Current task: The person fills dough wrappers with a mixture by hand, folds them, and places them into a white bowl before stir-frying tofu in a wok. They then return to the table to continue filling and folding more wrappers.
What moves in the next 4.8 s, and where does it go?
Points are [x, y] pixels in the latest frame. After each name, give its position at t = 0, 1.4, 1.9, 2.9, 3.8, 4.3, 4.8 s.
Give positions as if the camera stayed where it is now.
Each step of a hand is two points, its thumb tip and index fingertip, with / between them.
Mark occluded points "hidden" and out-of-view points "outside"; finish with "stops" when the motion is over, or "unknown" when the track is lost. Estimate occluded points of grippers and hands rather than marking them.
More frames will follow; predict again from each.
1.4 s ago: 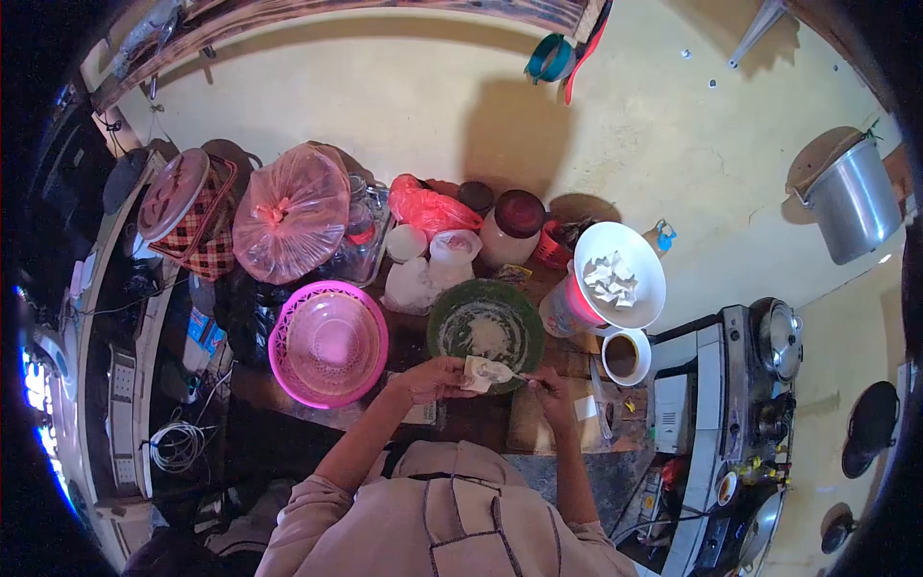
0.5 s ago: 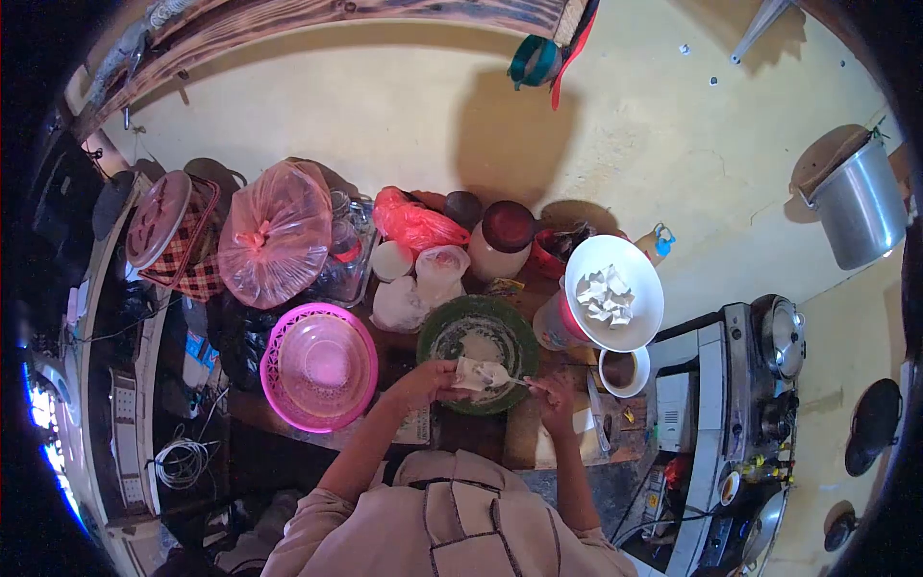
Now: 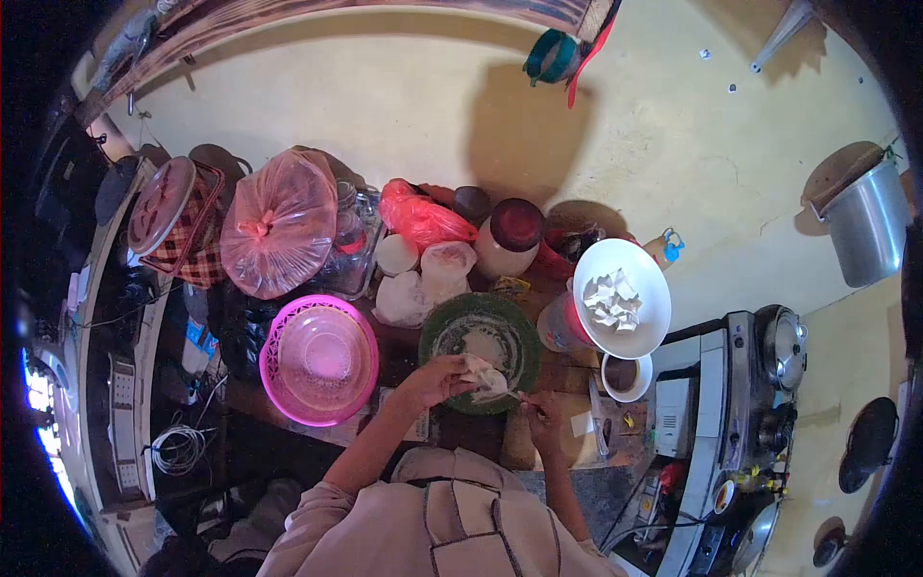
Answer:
square dough wrapper: [480, 374] [478, 375] [481, 355] [484, 362] [484, 357] [486, 359] [489, 363]
right hand: [524, 405]/[524, 399] [496, 370]/[500, 366] [500, 360]/[500, 364] [498, 363]/[498, 366] [499, 374]/[502, 366] [498, 376]/[524, 368] [501, 377]/[526, 368]

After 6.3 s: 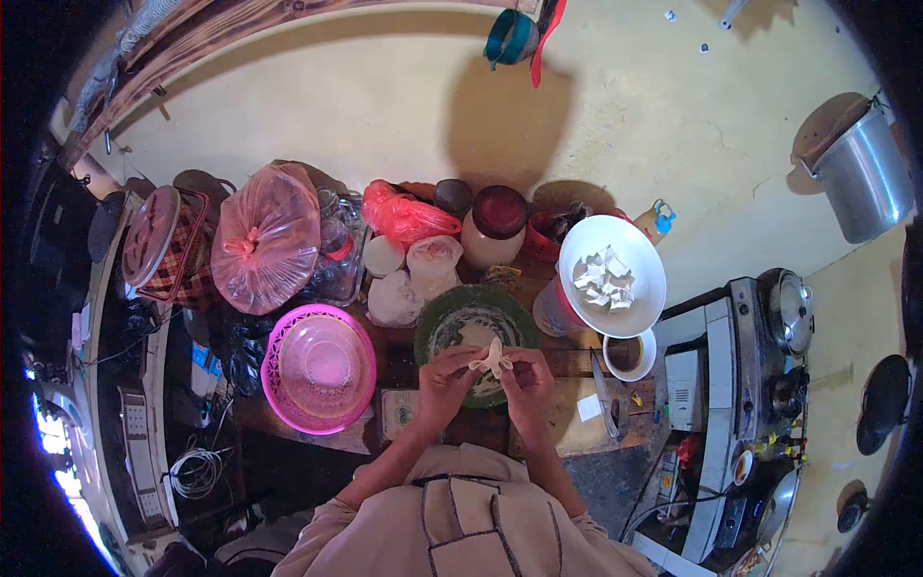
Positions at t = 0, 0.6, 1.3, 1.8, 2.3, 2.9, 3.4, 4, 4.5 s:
square dough wrapper: [493, 359] [498, 358] [604, 243] hidden hidden hidden hidden hidden hidden
metal spoon: hidden hidden [524, 370] [524, 370] [524, 370] [524, 370] [524, 370] [504, 366] [487, 362]
square dough wrapper: [588, 407] [588, 407] [588, 407] [588, 407] [589, 405] [587, 405] [521, 410] [447, 393] [447, 392]
left hand: [481, 370]/[484, 352] [481, 372]/[480, 360] [426, 389]/[429, 379] [429, 387]/[432, 378] [428, 386]/[433, 377] [399, 395]/[403, 384] [476, 409]/[479, 406] [436, 389]/[439, 390] [436, 388]/[438, 391]
right hand: [502, 368]/[505, 355] [504, 371]/[513, 347] [605, 258]/[606, 234] [647, 280]/[654, 264] [590, 415]/[597, 396] [586, 416]/[600, 393] [520, 417]/[528, 400] [508, 365]/[513, 360] [497, 371]/[493, 363]

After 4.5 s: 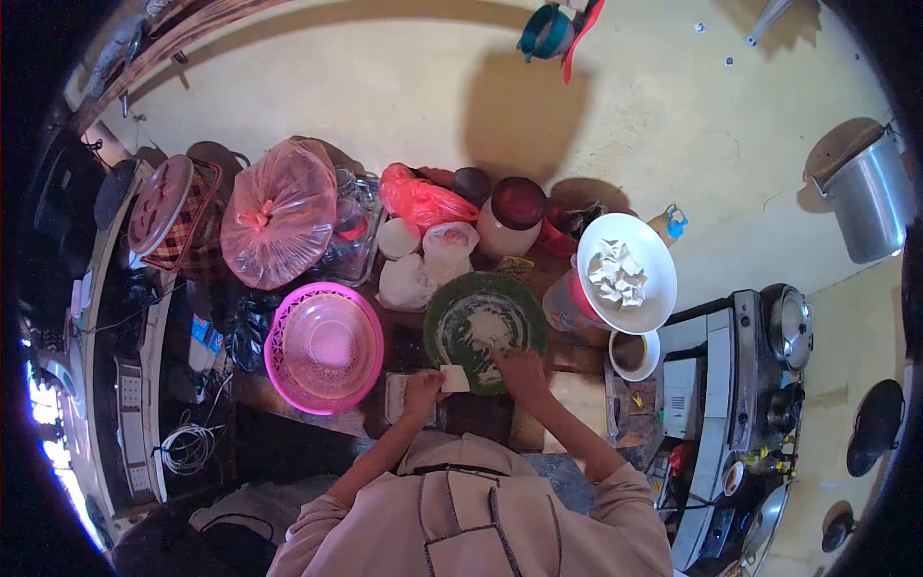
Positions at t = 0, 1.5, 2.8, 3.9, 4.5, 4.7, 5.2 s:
metal spoon: [496, 351] [521, 355] [532, 351] stops
square dough wrapper: [454, 378] [474, 352] [479, 360] [476, 373] [480, 361] stops
left hand: [442, 374]/[444, 377] [460, 345]/[476, 342] [466, 355]/[481, 352] [466, 367]/[473, 363] [466, 371]/[466, 355] stops
right hand: [506, 360]/[502, 352] [533, 364]/[531, 358] [504, 369]/[506, 360] [494, 380]/[496, 371] stops

